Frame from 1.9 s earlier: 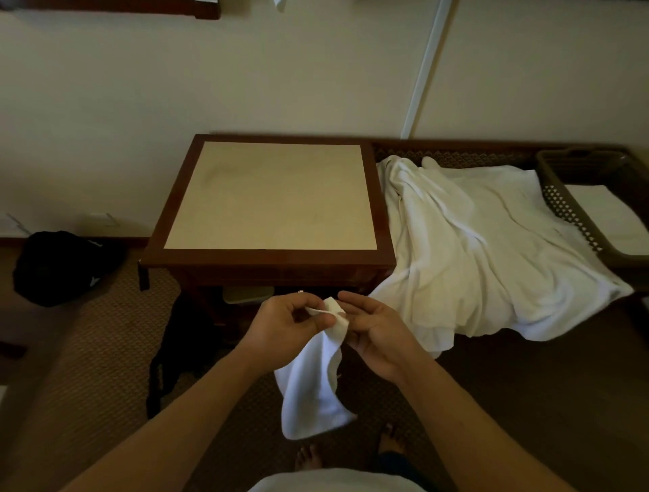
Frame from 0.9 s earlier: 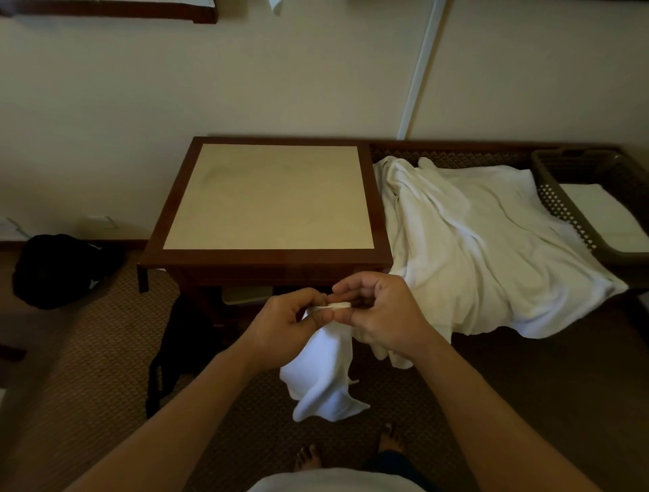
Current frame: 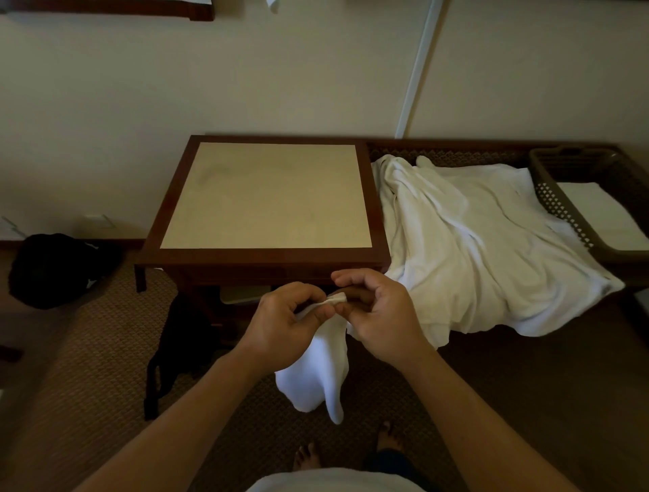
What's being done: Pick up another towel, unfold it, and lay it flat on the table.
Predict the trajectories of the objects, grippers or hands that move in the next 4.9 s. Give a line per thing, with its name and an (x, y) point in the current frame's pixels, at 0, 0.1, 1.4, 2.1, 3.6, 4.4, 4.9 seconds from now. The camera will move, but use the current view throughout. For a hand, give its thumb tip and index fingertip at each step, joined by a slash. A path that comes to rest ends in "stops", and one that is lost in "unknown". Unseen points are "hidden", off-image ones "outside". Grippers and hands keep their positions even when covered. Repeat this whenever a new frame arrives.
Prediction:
white towel: (318, 365) (317, 364) (324, 352) (336, 334) (314, 339) (340, 349) (334, 342)
left hand: (329, 308)/(331, 305) (329, 306)/(332, 302) (325, 310)/(325, 315) (310, 339)/(309, 341) (299, 297)/(301, 265) (326, 318)/(327, 302) (279, 323)/(290, 312)
right hand: (336, 306)/(336, 280) (338, 304)/(337, 279) (341, 275)/(333, 269) (352, 254)/(342, 245) (304, 314)/(321, 254) (364, 319)/(365, 315) (370, 321)/(382, 318)

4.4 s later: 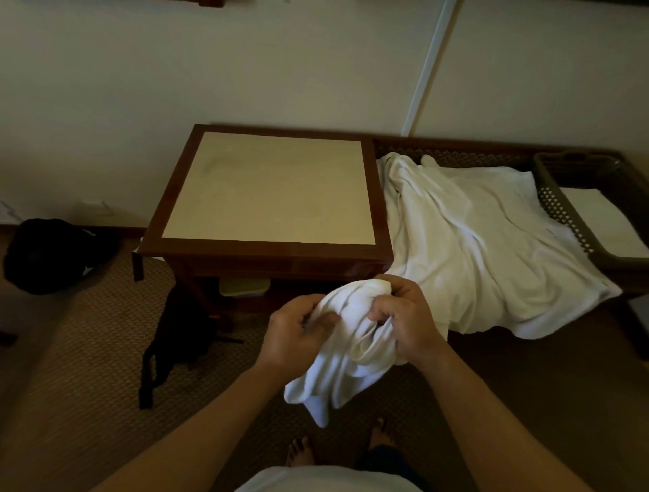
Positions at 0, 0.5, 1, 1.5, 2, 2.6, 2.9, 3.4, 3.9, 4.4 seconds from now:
white towel: (345, 345) (338, 337) (345, 344) (341, 360) (335, 370) (344, 342) (329, 325) (318, 322) (305, 319) (308, 304)
left hand: (331, 313)/(332, 297) (282, 316)/(293, 306) (259, 335)/(255, 307) (349, 316)/(351, 313) (332, 336)/(331, 331) (242, 314)/(252, 309) (221, 298)/(231, 293) (212, 277)/(219, 275) (215, 282)/(218, 281) (228, 263)/(221, 272)
right hand: (371, 315)/(372, 312) (377, 318)/(388, 315) (384, 311)/(388, 310) (364, 322)/(360, 323) (357, 326)/(357, 326) (444, 228)/(442, 228) (435, 257)/(429, 248) (423, 275)/(423, 266) (422, 257)/(419, 254) (424, 260)/(421, 261)

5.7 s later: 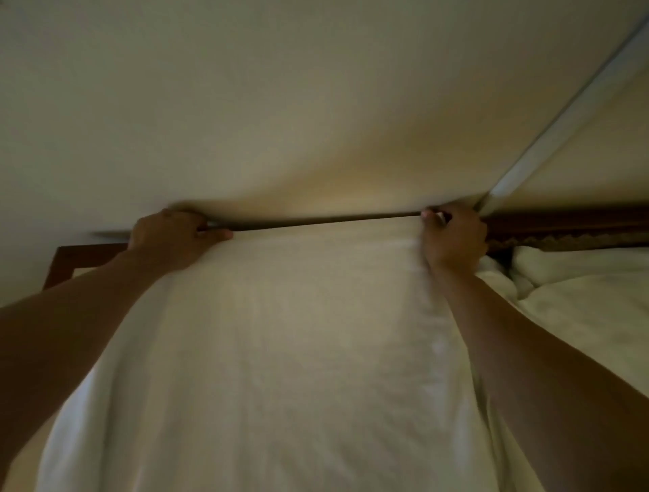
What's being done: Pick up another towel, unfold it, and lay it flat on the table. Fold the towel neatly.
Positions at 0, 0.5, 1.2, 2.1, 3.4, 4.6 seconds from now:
white towel: (294, 365) (249, 387) (226, 419) outside outside outside
left hand: (230, 230)/(207, 226) (159, 256)/(155, 259) (89, 244)/(79, 229) outside outside outside
right hand: (429, 209)/(438, 214) (205, 277)/(219, 242) (207, 274)/(224, 240) outside outside outside

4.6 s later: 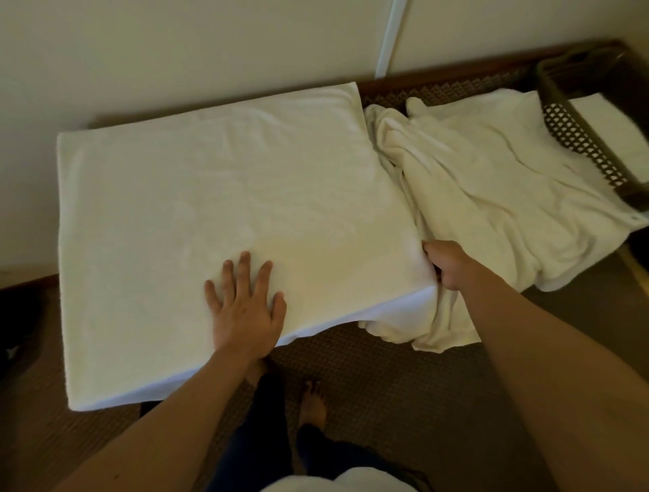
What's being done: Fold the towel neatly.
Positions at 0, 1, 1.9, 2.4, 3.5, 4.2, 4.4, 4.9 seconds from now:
white towel: (238, 238) (236, 242) (249, 234) (250, 227) (239, 219) (267, 201) (268, 199) (258, 203)
left hand: (277, 293)/(263, 263) (277, 294)/(263, 263) (108, 344)/(63, 338) (143, 258)/(110, 240) (173, 135)/(150, 117) (228, 119)/(211, 102) (228, 118)/(211, 101) (183, 138)/(162, 125)
right hand: (418, 247)/(413, 255) (439, 247)/(439, 243) (334, 277)/(350, 247) (294, 223)/(311, 198) (318, 104)/(336, 93) (353, 75)/(354, 79) (354, 71)/(356, 74) (283, 119)/(294, 100)

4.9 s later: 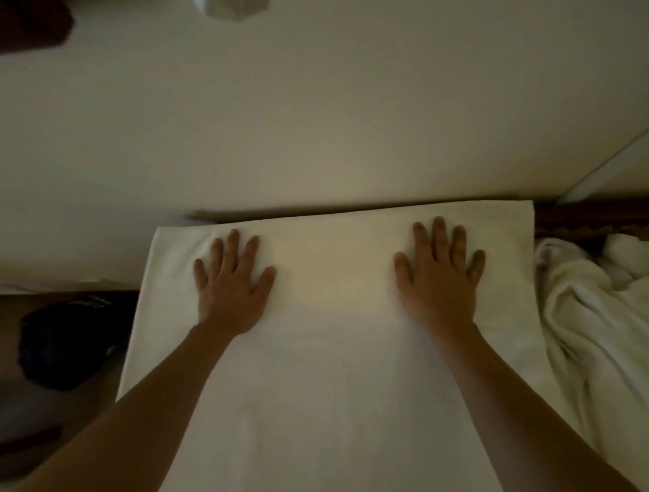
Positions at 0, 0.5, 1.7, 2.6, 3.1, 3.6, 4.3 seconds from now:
white towel: (340, 380) (313, 394) (250, 469) (381, 444) (373, 383) (366, 373) (376, 403)
left hand: (269, 269)/(252, 237) (169, 249)/(161, 249) (82, 266)/(93, 250) (478, 247)/(449, 235) (318, 245)/(309, 217) (294, 224)/(290, 226) (282, 268)/(262, 260)
right hand: (403, 258)/(423, 226) (375, 264)/(405, 245) (61, 381)/(73, 374) (502, 363)/(486, 363) (471, 238)/(473, 250) (455, 212)/(466, 219) (478, 262)/(491, 262)

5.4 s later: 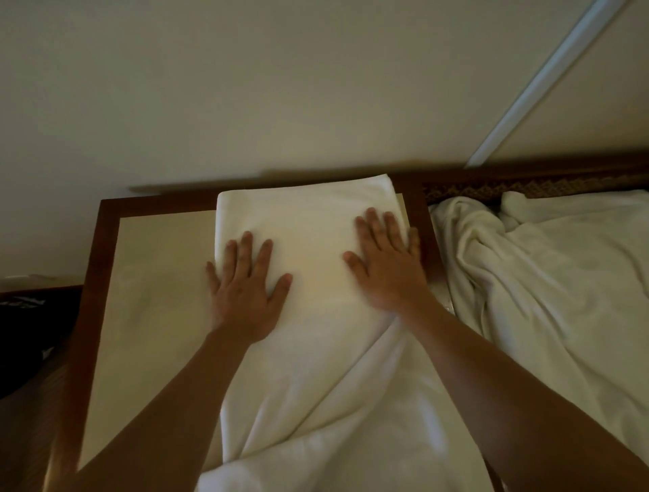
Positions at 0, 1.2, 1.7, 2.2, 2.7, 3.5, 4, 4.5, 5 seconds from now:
white towel: (324, 350) (321, 348) (317, 419) outside (343, 483) (342, 436) (341, 459) (340, 445) (337, 441)
left hand: (283, 275)/(264, 240) (254, 266)/(246, 249) outside outside outside outside outside outside outside
right hand: (350, 252)/(361, 217) (361, 226)/(380, 203) (335, 453)/(343, 411) outside outside outside outside outside outside

